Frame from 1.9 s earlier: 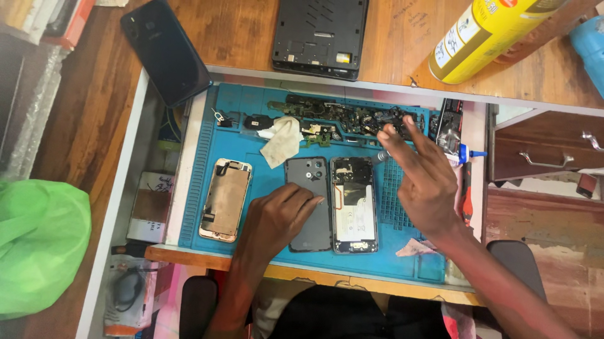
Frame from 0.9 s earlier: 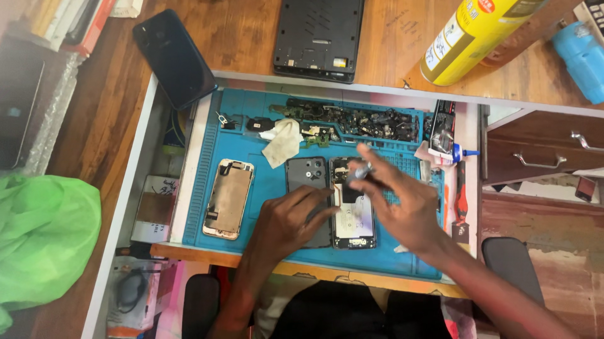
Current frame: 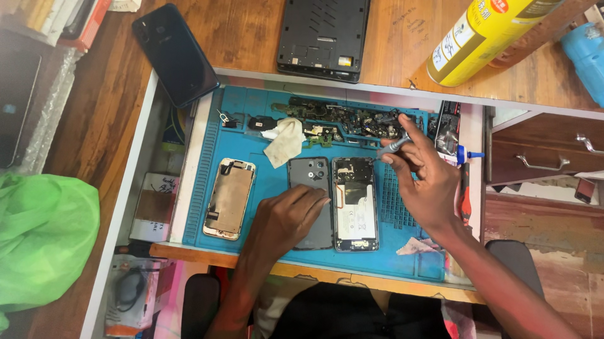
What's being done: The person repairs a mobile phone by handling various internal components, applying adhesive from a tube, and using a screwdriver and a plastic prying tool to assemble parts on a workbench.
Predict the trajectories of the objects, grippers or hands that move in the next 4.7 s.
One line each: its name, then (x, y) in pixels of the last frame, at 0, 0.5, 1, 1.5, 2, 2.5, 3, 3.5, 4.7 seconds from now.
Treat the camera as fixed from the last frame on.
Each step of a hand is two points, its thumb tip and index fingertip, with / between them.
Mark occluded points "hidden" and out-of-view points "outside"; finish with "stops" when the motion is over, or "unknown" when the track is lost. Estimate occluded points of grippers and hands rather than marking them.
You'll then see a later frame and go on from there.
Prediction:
small grey precision screwdriver: (394, 145) (389, 150) (389, 152) (395, 148) (388, 171) (402, 225) (384, 231) (380, 238) (370, 238)
right hand: (389, 155)/(404, 116) (388, 157)/(389, 126) (402, 156)/(392, 130) (391, 156)/(406, 117) (388, 180)/(399, 134) (398, 234)/(414, 196) (387, 239)/(393, 205) (370, 249)/(380, 223) (381, 242)/(369, 235)

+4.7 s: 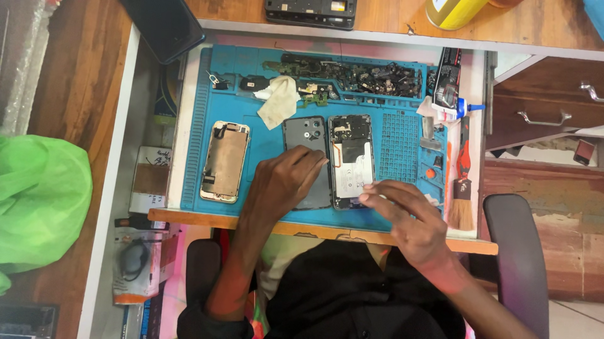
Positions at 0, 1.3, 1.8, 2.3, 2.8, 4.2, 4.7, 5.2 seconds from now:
small grey precision screwdriver: (367, 192) (391, 191) (394, 190) (394, 194) (393, 196) (386, 206) stops
left hand: (323, 164)/(318, 158) (351, 202)/(348, 194) (365, 210)/(361, 203) (303, 162)/(298, 158) (308, 171)/(300, 171) (364, 216)/(365, 206) (367, 214)/(365, 206) (369, 212)/(369, 205)
right hand: (378, 197)/(366, 188) (391, 195)/(406, 159) (393, 196)/(414, 157) (393, 199)/(409, 162) (390, 202)/(404, 168) (400, 208)/(386, 193) (401, 202)/(388, 193) (395, 205)/(385, 195)

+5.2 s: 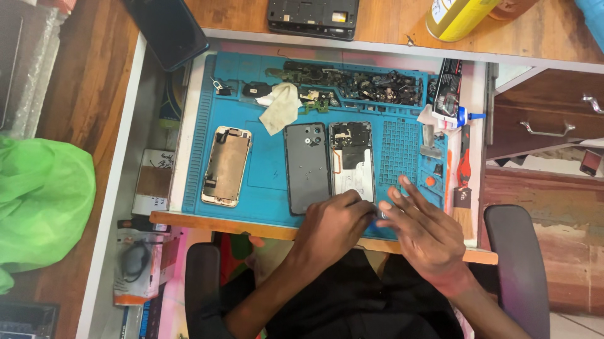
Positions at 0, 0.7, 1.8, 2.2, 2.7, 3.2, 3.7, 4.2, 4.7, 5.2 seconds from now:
small grey precision screwdriver: (382, 214) (398, 198) (403, 197) (401, 198) (382, 201) (369, 208) (371, 210) (369, 210) (389, 198) (352, 195)
left hand: (369, 217)/(369, 210) (368, 217)/(364, 205) (367, 219)/(363, 207) (367, 215)/(361, 201) (296, 170)/(294, 160) (303, 174)/(299, 165) (333, 195)/(332, 185) (356, 221)/(353, 205) (336, 203)/(340, 198) (311, 183)/(304, 177)
right hand: (395, 211)/(385, 200) (402, 203)/(414, 170) (401, 204)/(418, 167) (399, 204)/(416, 168) (382, 206)/(394, 174) (384, 212)/(362, 202) (384, 210)/(370, 199) (382, 213)/(376, 194) (386, 206)/(411, 172) (350, 202)/(357, 170)

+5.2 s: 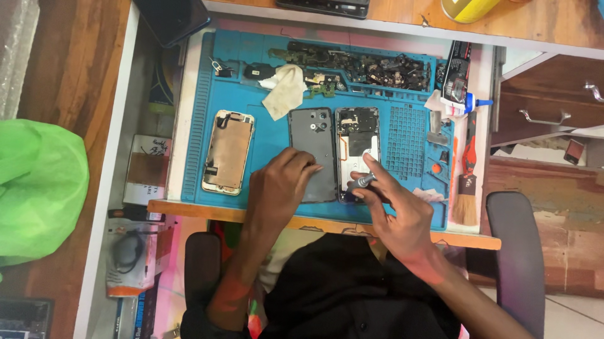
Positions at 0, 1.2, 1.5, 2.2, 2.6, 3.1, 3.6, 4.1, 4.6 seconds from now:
small grey precision screwdriver: (362, 182) (343, 191) (346, 191) (347, 196) (366, 184) (364, 182) (366, 183) (419, 157) hidden
left hand: (319, 168)/(310, 162) (335, 200)/(336, 191) (333, 199)/(337, 192) (333, 199)/(333, 195) (341, 205)/(335, 192) (340, 205)/(333, 193) (338, 201)/(336, 192) (316, 168)/(311, 156) (357, 215)/(350, 196)
right hand: (359, 189)/(369, 155) (347, 206)/(343, 191) (352, 200)/(348, 188) (369, 199)/(353, 188) (367, 190)/(380, 156) (362, 189)/(371, 156) (367, 189)/(382, 154) (406, 156)/(422, 124) (364, 136)/(371, 108)

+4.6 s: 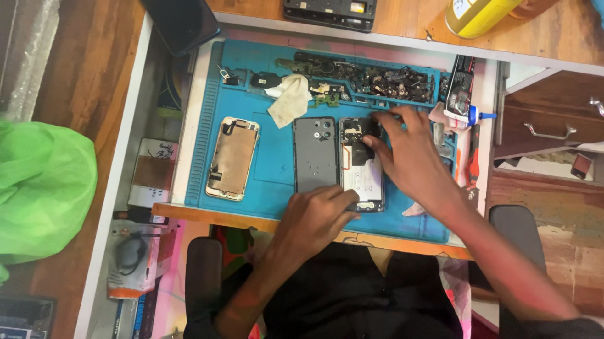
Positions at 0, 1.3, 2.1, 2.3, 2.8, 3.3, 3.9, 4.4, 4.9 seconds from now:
opened phone with exposed white battery: (362, 165) (328, 163) (329, 170) (333, 172) (334, 176) (335, 178) (332, 178) (324, 172) (323, 173)
left hand: (358, 221)/(353, 202) (294, 135)/(351, 112) (304, 141)/(342, 116) (306, 144)/(345, 121) (311, 146)/(350, 127) (308, 146)/(347, 127) (299, 144)/(337, 119) (289, 143)/(321, 114) (287, 143)/(320, 114)
right hand: (367, 142)/(375, 116) (523, 102)/(534, 98) (392, 203)/(366, 178) (391, 207)/(367, 181) (393, 205)/(373, 194) (391, 206)/(374, 185) (391, 204)/(376, 186) (387, 201)/(375, 196) (383, 202)/(370, 195)

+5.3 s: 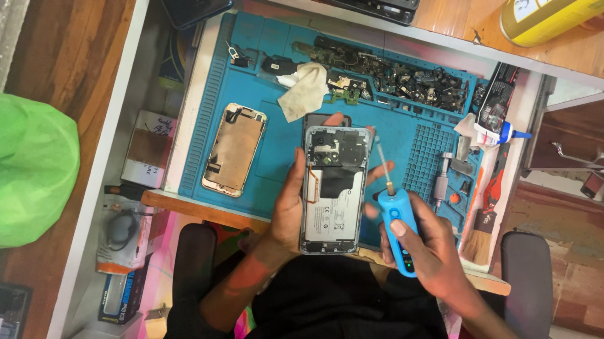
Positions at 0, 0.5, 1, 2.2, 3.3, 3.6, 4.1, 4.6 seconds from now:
opened phone with exposed white battery: (334, 190) (327, 187) (330, 188) (325, 180) (321, 177) (323, 178) (322, 177) (319, 176)
blue electric rotary tool with metal tip: (399, 230) (405, 231) (399, 231) (405, 236) (411, 244) (414, 243) (409, 238) (408, 238)
left hand: (296, 148)/(339, 116) (287, 145)/(327, 110) (292, 147)/(331, 115) (283, 138)/(325, 106) (283, 137)/(345, 121) (287, 138)/(347, 125) (284, 138)/(346, 124) (280, 136)/(341, 120)
right hand: (394, 223)/(382, 204) (393, 234)/(384, 212) (390, 227)/(379, 211) (395, 242)/(381, 208) (403, 259)/(389, 218) (405, 259)/(392, 218) (403, 254)/(388, 217) (395, 252)/(385, 213)

